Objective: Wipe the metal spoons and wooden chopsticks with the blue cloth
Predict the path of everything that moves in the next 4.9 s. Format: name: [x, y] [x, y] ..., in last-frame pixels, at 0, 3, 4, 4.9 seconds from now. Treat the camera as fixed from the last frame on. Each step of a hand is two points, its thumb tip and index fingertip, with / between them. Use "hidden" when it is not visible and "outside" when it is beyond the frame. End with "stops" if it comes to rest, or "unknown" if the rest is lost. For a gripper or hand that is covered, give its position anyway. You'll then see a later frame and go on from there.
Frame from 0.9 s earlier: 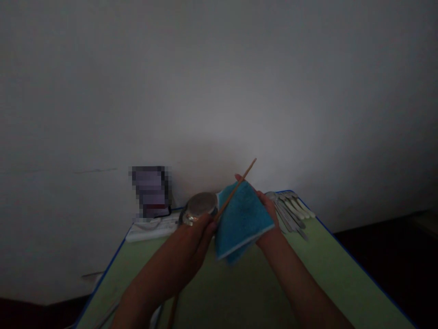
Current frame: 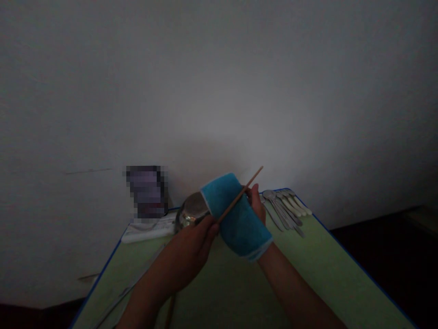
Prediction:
blue cloth: [238, 219] hidden [225, 205] [216, 207]
wooden chopstick: [235, 200] hidden [241, 205] [225, 208]
left hand: [217, 228]/[219, 236] [230, 247]/[217, 230] [210, 219]/[203, 216] [215, 219]/[209, 211]

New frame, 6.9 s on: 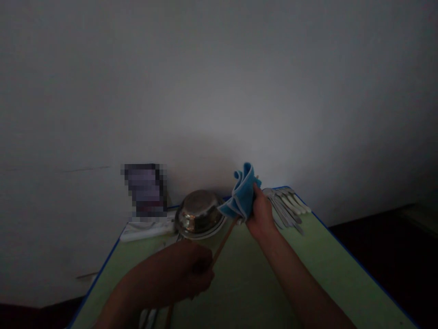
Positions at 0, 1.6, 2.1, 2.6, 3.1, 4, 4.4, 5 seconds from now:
blue cloth: [242, 195] [224, 206] [226, 211] [227, 216] [218, 211] [231, 194] [223, 196] [228, 193]
wooden chopstick: [227, 235] [210, 239] [217, 247] [223, 233] [224, 235] [221, 230] [212, 233] [210, 230]
left hand: [209, 273]/[202, 289] [204, 261]/[207, 262] [218, 260]/[213, 260] [232, 243]/[220, 228] [204, 213]/[200, 217] [219, 245]/[224, 219] [210, 241]/[219, 214] [199, 244]/[212, 219]
right hand: [253, 182]/[247, 179] [246, 183]/[230, 188] unknown

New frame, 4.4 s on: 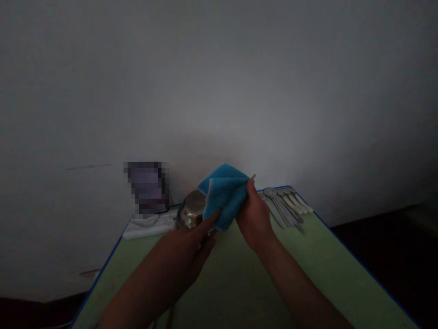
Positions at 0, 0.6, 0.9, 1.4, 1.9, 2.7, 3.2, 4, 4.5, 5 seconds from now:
blue cloth: [225, 194] [230, 191] [219, 195] [224, 191] [216, 198] [223, 209] [227, 215] [231, 198] [228, 205] [243, 203]
wooden chopstick: [214, 230] [212, 228] [202, 227] [201, 226] [197, 234] [217, 235] [228, 235] [229, 228] [225, 234] [240, 223]
left hand: [212, 238]/[221, 212] [201, 242]/[214, 216] [189, 241]/[205, 230] [193, 237]/[198, 235] [190, 248]/[199, 246] [207, 296]/[220, 263] [213, 301]/[233, 271] [221, 248]/[226, 211] [211, 264]/[227, 243] [201, 256]/[209, 253]
right hand: [251, 178]/[234, 177] [256, 177]/[243, 175] [239, 183]/[228, 183] [250, 176]/[237, 174] [244, 178]/[230, 178] unknown

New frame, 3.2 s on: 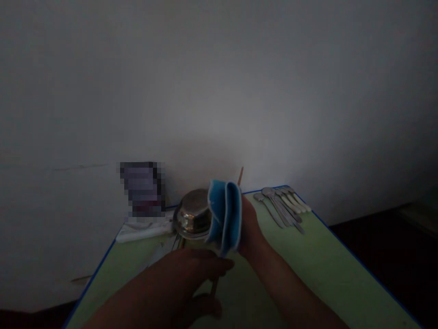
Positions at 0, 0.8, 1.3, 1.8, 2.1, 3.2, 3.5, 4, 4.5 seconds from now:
blue cloth: [225, 215] [229, 197] [226, 205] [242, 202] [215, 252] [250, 272] [255, 276] [249, 276] [252, 281]
wooden chopstick: [227, 236] [227, 229] [223, 235] [239, 223] [200, 213] [219, 238] [221, 242] [219, 243] [220, 247]
left hand: [211, 306]/[232, 274] [219, 249]/[224, 211] [209, 266]/[226, 244] [198, 259]/[206, 255] [183, 221]/[186, 215] [190, 249]/[198, 245] [188, 254]/[201, 246] [198, 257]/[219, 247] [203, 259]/[208, 272]
right hand: [238, 189]/[229, 194] [246, 180]/[238, 180] [247, 184]/[237, 183] [257, 174]/[248, 183] [207, 220]/[208, 227] [234, 249]/[220, 242] [235, 252]/[216, 245] [232, 252]/[211, 239] [230, 256]/[214, 252]

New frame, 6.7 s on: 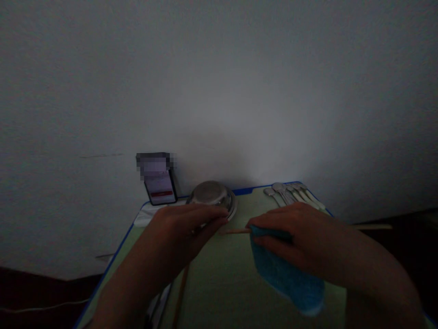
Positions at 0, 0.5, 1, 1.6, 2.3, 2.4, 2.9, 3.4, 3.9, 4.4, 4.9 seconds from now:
blue cloth: [286, 273] [289, 270] [289, 271] [290, 270] [283, 272] [282, 272] [281, 276] [277, 279] [280, 284] [278, 279] [288, 271]
wooden chopstick: [246, 231] [249, 228] [249, 228] [250, 227] [244, 231] [244, 231] [242, 234] [335, 227] [331, 226] [237, 243] [247, 231]
left hand: [223, 223]/[229, 219] [222, 225]/[230, 219] [220, 224]/[218, 235] [215, 223]/[226, 219] [232, 238]/[242, 231] [232, 238]/[245, 230] [232, 239]/[241, 238] [232, 242]/[233, 241] [233, 250]/[231, 250] [228, 239]/[233, 246] [225, 225]/[229, 226]
right hand: [259, 238]/[251, 238] [261, 237]/[252, 237] [261, 238]/[251, 236] [264, 238]/[255, 239] [256, 238]/[248, 237] [254, 239]/[246, 238] [251, 241]/[246, 243] [247, 245]/[246, 251] [250, 252]/[248, 259] [250, 248]/[243, 248] [259, 239]/[252, 238]

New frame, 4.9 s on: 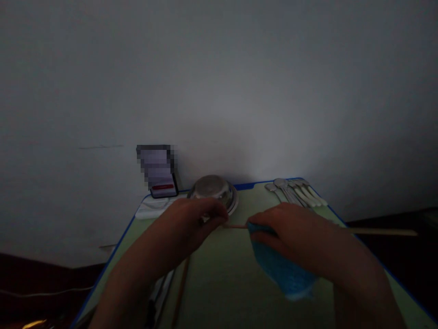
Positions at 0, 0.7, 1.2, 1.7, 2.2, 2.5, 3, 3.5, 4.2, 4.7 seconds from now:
blue cloth: [283, 265] [280, 257] [270, 256] [288, 248] [273, 258] [266, 261] [272, 257] [272, 263] [272, 259] [273, 258]
wooden chopstick: [244, 226] [245, 221] [237, 218] [249, 215] [238, 224] [238, 219] [239, 221] stops
left hand: [222, 220]/[226, 220] [229, 212]/[229, 217] [220, 218]/[218, 226] [187, 214]/[172, 239] [223, 217]/[219, 236] [236, 221]/[229, 238] [210, 229]/[224, 222] [216, 235]/[231, 227] [222, 232]/[236, 224] [221, 224]/[218, 238]
right hand: [255, 233]/[250, 232] [255, 227]/[251, 227] [246, 228]/[245, 228] [263, 224]/[257, 219] [248, 232]/[243, 229] [240, 234]/[242, 234] [247, 232]/[241, 228] [247, 239]/[241, 235] [247, 233]/[243, 233] [246, 231]/[243, 230]

